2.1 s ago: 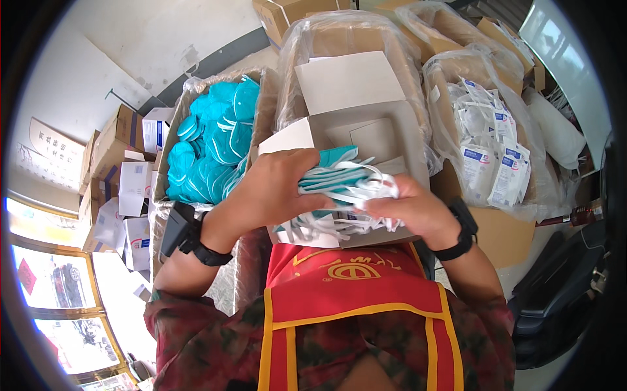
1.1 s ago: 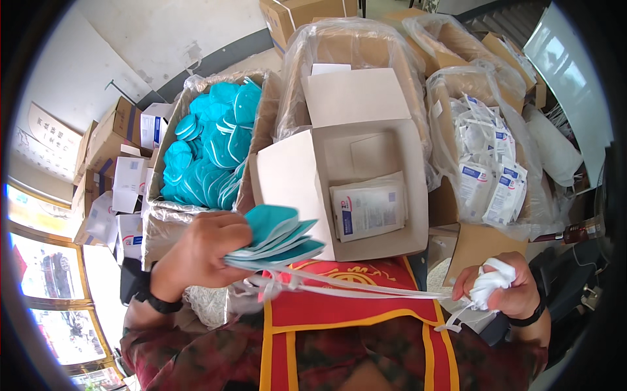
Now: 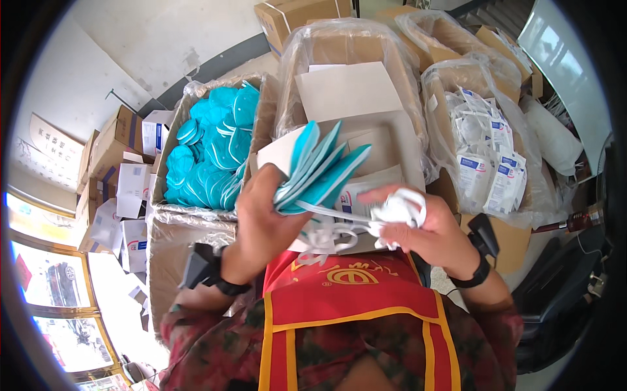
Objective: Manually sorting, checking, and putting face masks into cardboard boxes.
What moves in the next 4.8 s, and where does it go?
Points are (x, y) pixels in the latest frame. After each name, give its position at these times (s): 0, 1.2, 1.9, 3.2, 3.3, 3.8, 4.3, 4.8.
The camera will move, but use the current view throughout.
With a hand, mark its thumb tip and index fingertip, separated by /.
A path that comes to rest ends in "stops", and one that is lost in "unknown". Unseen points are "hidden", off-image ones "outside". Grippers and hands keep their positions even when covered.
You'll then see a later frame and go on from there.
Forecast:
stack of teal face masks: (315, 171) (353, 190) (342, 257) (357, 140) (341, 120) (361, 207) (196, 185) (229, 208)
bunch of white elastic straps: (396, 215) (383, 204) (383, 252) (354, 218) (347, 221) (365, 271) (486, 204) (421, 217)
left hand: (318, 200)/(287, 184) (326, 198)/(333, 196) (351, 272)/(362, 243) (313, 172)/(322, 164) (307, 156)/(314, 147) (338, 247)/(348, 218) (199, 203)/(191, 178) (224, 206)/(224, 191)
right hand: (381, 233)/(369, 203) (388, 187)/(373, 187) (372, 302)/(346, 245) (346, 226)/(328, 192) (340, 253)/(324, 234) (371, 300)/(350, 284) (478, 200)/(472, 198) (416, 214)/(411, 206)

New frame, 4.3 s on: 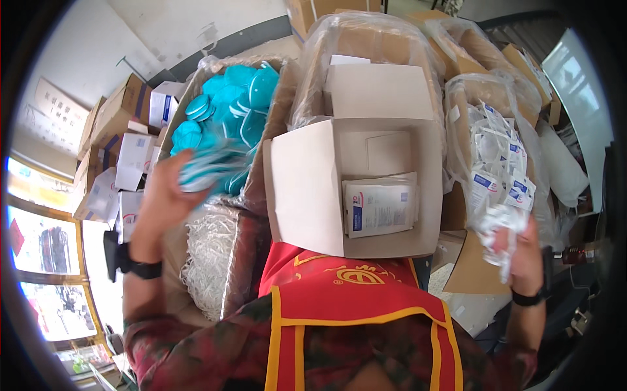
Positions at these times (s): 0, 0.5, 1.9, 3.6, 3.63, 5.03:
stack of teal face masks: (211, 166) (241, 194) (223, 132) hidden hidden hidden
bunch of white elastic straps: (502, 233) (436, 233) (412, 235) hidden hidden hidden
white and blue mask packet: (378, 206) (378, 206) (378, 206) (372, 214) (373, 215) (385, 240)
left hand: (211, 186)/(206, 158) (237, 192)/(237, 176) (222, 142)/(219, 138) (276, 207)/(273, 186) (292, 210)/(290, 187) (356, 200)/(354, 198)
right hand: (495, 227)/(489, 225) (432, 230)/(427, 220) (408, 230)/(410, 227) (378, 209)/(376, 202) (379, 211)/(377, 203) (374, 216)/(381, 206)

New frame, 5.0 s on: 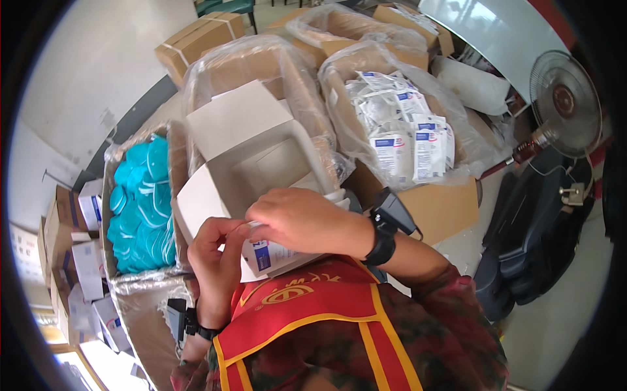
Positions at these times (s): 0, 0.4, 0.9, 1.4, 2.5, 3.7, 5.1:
white and blue mask packet: (284, 249) (288, 254) (294, 246) (294, 266) (281, 238) hidden hidden
small bunch of teal face masks: hidden hidden hidden hidden (277, 228) (261, 180) (205, 275)
white and blue mask packet: hidden hidden (293, 209) (293, 209) (293, 209) (293, 209) (291, 226)
left hand: (243, 228)/(240, 227) (230, 210)/(231, 217) (225, 204)/(222, 196) (272, 261)/(268, 227) (237, 245)/(231, 225) (220, 184)/(228, 184) (177, 223)/(186, 244)
right hand: (264, 234)/(265, 222) (261, 245)/(259, 239) (301, 212)/(296, 211) (281, 242)/(278, 235) (334, 236)/(318, 222) (309, 190)/(309, 176) (293, 217)/(286, 212)

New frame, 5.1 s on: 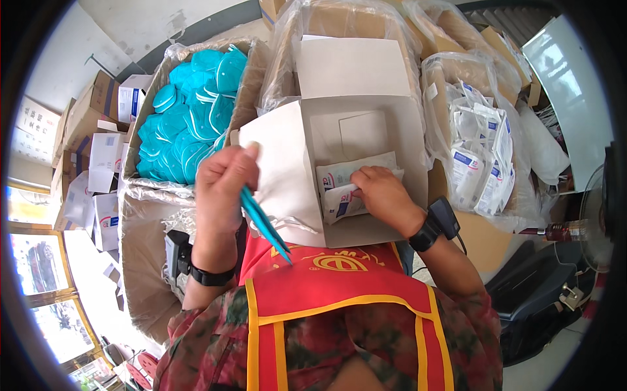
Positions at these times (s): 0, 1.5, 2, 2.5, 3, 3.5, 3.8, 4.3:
small bunch of teal face masks: (263, 223) (281, 204) (307, 265) (300, 256) (297, 255) (299, 263) (300, 256) (306, 256)
white and blue mask packet: (355, 197) (397, 218) (384, 248) (392, 230) (369, 242) (382, 239) (368, 219) (380, 233)
left hand: (252, 151)/(252, 178) (313, 142)/(307, 131) (351, 223)/(370, 185) (343, 226)/(350, 207) (344, 230)/(363, 215) (337, 242)/(349, 216) (328, 232)/(345, 195) (336, 229)/(344, 206)
right hand: (360, 190)/(357, 182) (423, 204)/(428, 197) (386, 210)/(394, 202) (365, 223)/(373, 212) (374, 206)/(379, 197) (358, 221)/(364, 209) (394, 220)/(406, 186) (421, 229)/(422, 224)

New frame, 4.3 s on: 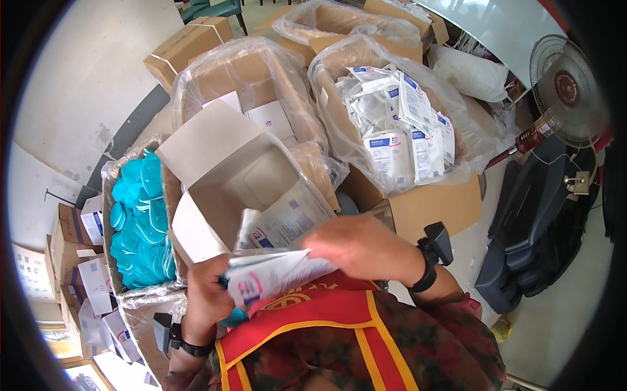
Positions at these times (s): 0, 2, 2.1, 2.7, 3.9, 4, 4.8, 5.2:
small bunch of teal face masks: (233, 313) (220, 229) (219, 231) (208, 245) (224, 241) (236, 240) (196, 273) (177, 293)
white and blue mask packet: (277, 276) (377, 105) stops
clear plastic box liner: (397, 115) (403, 124) (404, 123) (406, 132) (395, 129) stops
left hand: (250, 283)/(246, 263) (199, 232)/(194, 229) (199, 233)/(194, 230) (183, 249)/(182, 244) (210, 252)/(205, 246) (224, 252)/(219, 242) (136, 232)/(168, 250) (115, 256)/(141, 268)
right hand: (320, 253)/(318, 249) (410, 168)/(409, 148) (416, 172)/(416, 153) (505, 207)/(503, 205) (357, 227)/(350, 207) (320, 240)/(300, 194) (214, 270)/(213, 248) (226, 260)/(208, 238)

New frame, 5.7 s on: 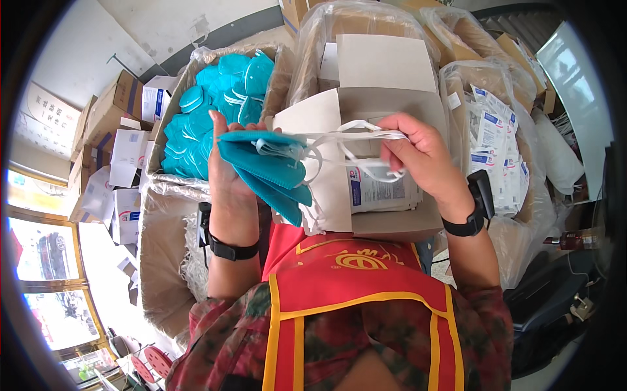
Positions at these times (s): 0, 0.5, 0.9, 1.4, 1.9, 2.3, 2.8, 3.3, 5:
small bunch of teal face masks: (269, 171) (282, 178) (220, 191) (262, 217) (292, 222) (339, 226) (352, 227) (354, 233) (358, 224)
white and blue mask packet: (382, 189) (382, 189) (382, 189) (379, 198) (377, 200) (394, 195) (409, 195) (414, 208) (404, 198)
left hand: (206, 116)/(230, 139) (213, 103)/(238, 138) (146, 123)/(173, 151) (232, 139)/(235, 170) (288, 153)/(279, 174) (375, 195)/(372, 170) (375, 187)/(369, 177) (393, 200)/(385, 188) (390, 162)/(387, 168)
right hand: (388, 149)/(374, 133) (356, 186)/(353, 180) (406, 160)/(410, 160) (374, 183)/(373, 172) (379, 191)/(378, 183) (405, 188)/(410, 174) (419, 185)/(421, 176) (417, 196)/(417, 186) (396, 181)/(408, 177)

